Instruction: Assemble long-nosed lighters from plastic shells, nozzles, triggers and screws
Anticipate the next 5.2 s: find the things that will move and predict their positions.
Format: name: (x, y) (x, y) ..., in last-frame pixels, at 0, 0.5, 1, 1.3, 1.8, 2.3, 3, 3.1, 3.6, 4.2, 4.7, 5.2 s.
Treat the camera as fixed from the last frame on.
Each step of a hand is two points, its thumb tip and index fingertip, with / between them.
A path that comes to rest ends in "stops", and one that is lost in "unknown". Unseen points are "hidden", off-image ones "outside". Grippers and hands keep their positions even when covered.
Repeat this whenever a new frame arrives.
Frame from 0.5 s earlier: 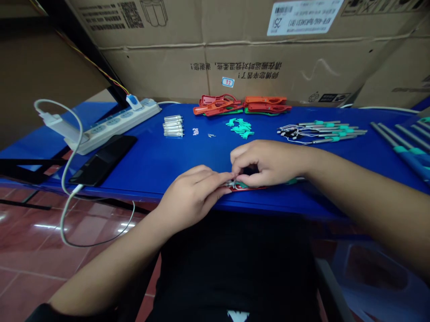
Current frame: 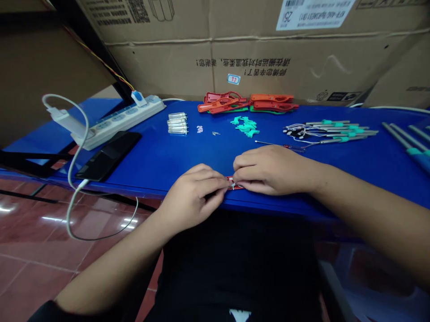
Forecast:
red lighter body with green trigger and long metal nozzle: (238, 185) (242, 182) (245, 180) (246, 179) (244, 180) (246, 179) (249, 180) (249, 180) (249, 181) (245, 182) (242, 182) (241, 182)
left hand: (227, 191)/(235, 188) (229, 185)/(235, 183) (225, 183)/(235, 179) (218, 172)/(222, 166) (225, 181)/(229, 181) (225, 182)/(237, 181) (241, 192)/(248, 186) (241, 191)/(248, 185) (241, 189)/(247, 191) (228, 188)/(233, 185) stops
right hand: (239, 185)/(238, 185) (242, 174)/(236, 176) (268, 189)/(263, 177) (270, 191)/(264, 174) (270, 186)/(259, 185) (269, 188)/(259, 186) (267, 187)/(257, 187) (267, 188)/(258, 188) (266, 188)/(258, 188) (249, 191)/(249, 183) (246, 189)/(252, 192) (244, 186)/(250, 188)

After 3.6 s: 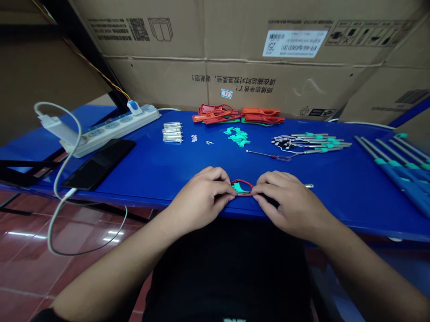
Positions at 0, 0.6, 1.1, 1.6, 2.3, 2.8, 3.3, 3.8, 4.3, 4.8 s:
red lighter body with green trigger and long metal nozzle: (241, 189) (237, 190) (234, 190) (233, 190) (232, 189) (238, 188) (239, 188) (252, 189) (255, 189) (256, 188)
left hand: (234, 196)/(239, 198) (221, 196)/(226, 193) (222, 196)/(228, 193) (222, 195)/(228, 193) (221, 193)/(228, 189) (221, 194)/(227, 187) (222, 193)/(227, 187) (250, 197)/(255, 192) (254, 195)/(262, 194) (253, 194)/(263, 192)
right hand: (257, 195)/(250, 195) (241, 199)/(241, 191) (238, 197)/(244, 199) (237, 194)/(242, 195) (235, 195)/(232, 198) (275, 189)/(270, 180) (269, 193)/(260, 189) (271, 188)/(261, 188) (270, 186)/(262, 190) (273, 189)/(257, 187)

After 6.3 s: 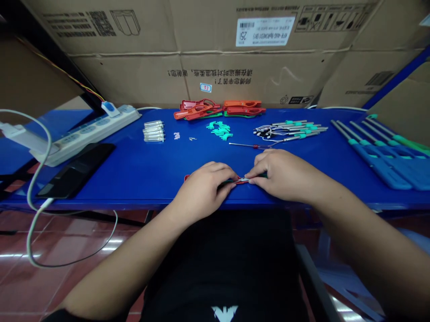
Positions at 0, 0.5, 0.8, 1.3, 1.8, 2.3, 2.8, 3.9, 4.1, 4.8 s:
red lighter body with green trigger and long metal nozzle: (236, 181) (238, 180) (239, 180) (222, 178) (220, 179) stops
red plastic cover shell: hidden hidden hidden (235, 105) (235, 105) (238, 104) (236, 105) (221, 120) (209, 161) (210, 179)
left hand: (236, 184)/(239, 183) (235, 183)/(244, 180) (235, 183)/(245, 180) (206, 186)/(210, 169) (190, 177)/(194, 167) (179, 166)/(184, 162) (199, 191)/(204, 165) (193, 170)/(185, 137) (205, 171)/(204, 145) (202, 190)/(205, 169)
right hand: (251, 178)/(243, 181) (250, 178)/(245, 178) (253, 175)/(248, 168) (246, 122)/(242, 119) (244, 111)/(244, 105) (250, 108)/(250, 109) (247, 107)/(245, 107) (231, 113)/(229, 118) (220, 150)/(217, 154) (227, 185)/(218, 171)

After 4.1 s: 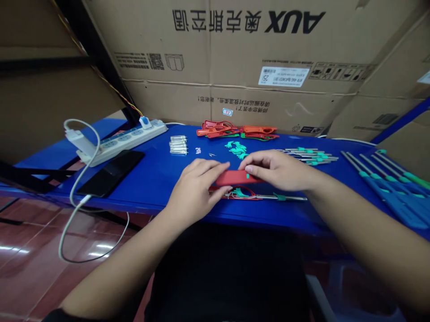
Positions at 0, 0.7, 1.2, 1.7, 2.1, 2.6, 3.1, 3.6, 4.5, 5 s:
red lighter body with green trigger and long metal nozzle: (239, 195) (237, 196) (238, 196) (235, 197) (236, 198) (231, 204) (233, 205) (236, 197) (232, 190) (233, 190)
red plastic cover shell: (234, 178) (231, 194) (231, 193) (229, 194) (230, 195) (227, 203) (228, 203) (231, 196) (224, 190) (225, 190)
left hand: (228, 186)/(230, 163) (222, 203)/(225, 184) (217, 203)/(224, 184) (216, 203)/(223, 188) (222, 203)/(225, 192) (219, 211)/(222, 197) (221, 213)/(222, 200) (212, 205)/(215, 193) (210, 187)/(202, 200) (214, 181)/(203, 200)
right hand: (244, 169)/(239, 172) (244, 201)/(236, 187) (243, 202)/(237, 188) (241, 201)/(232, 188) (240, 202)/(234, 191) (241, 208)/(231, 199) (244, 205)/(231, 198) (257, 197)/(251, 191) (277, 188)/(270, 179) (269, 187)/(252, 174)

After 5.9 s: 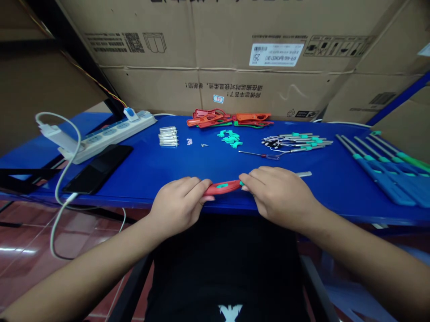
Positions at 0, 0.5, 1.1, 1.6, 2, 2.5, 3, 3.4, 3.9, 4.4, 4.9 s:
red lighter body with green trigger and long metal nozzle: (226, 187) (227, 186) (225, 188) (229, 186) (224, 188) (225, 187) (224, 187) (222, 188) (226, 186) (232, 183) (236, 182)
red plastic cover shell: (220, 188) (221, 187) (219, 188) (222, 186) (220, 187) (220, 186) (219, 186) (218, 187) (222, 187) (226, 185) (230, 184)
left hand: (210, 196)/(211, 183) (215, 194)/(214, 184) (216, 195)/(209, 196) (211, 180)/(219, 181) (216, 181)/(221, 185) (213, 178)/(220, 184) (212, 191)/(218, 183) (213, 190)/(218, 184) (213, 191)/(220, 181) (211, 193)/(211, 176) (217, 188)/(217, 177)
right hand: (248, 185)/(241, 181) (246, 187)/(237, 178) (235, 194)/(228, 182) (241, 183)/(231, 178) (233, 189)/(227, 188) (231, 194)/(225, 180) (232, 193)/(224, 182) (232, 193)/(226, 183) (234, 194)/(229, 179) (244, 188)/(235, 175) (243, 172)/(240, 172)

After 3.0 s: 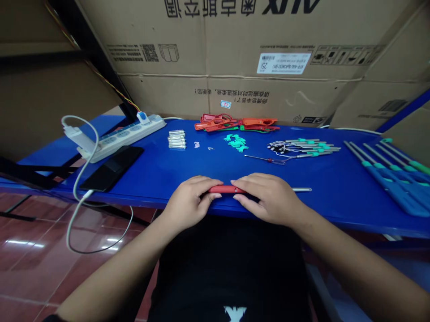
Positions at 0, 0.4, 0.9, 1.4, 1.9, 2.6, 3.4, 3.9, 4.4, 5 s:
red lighter body with green trigger and long metal nozzle: (230, 190) (227, 190) (231, 189) (237, 186) (241, 185) (245, 183) stops
red plastic cover shell: (225, 189) (224, 189) (227, 189) (232, 188) (235, 187) (238, 185) stops
small metal screw: hidden hidden hidden hidden hidden (210, 149) (209, 149) (210, 148) (228, 138) (230, 140)
left hand: (219, 193)/(225, 185) (220, 192)/(225, 186) (219, 193)/(226, 184) (217, 195)/(218, 178) (223, 191)/(223, 180) (210, 148)/(210, 146) (207, 146)/(209, 144) (207, 151)/(208, 152) (230, 140)/(228, 146) (229, 139)/(228, 145)
right hand: (237, 196)/(230, 184) (238, 196)/(232, 186) (240, 197)/(235, 182) (250, 191)/(241, 178) (249, 176)/(245, 175) (259, 162)/(259, 162) (258, 161)/(259, 162) (258, 164)/(258, 161) (229, 150)/(226, 142) (235, 145)/(228, 144)

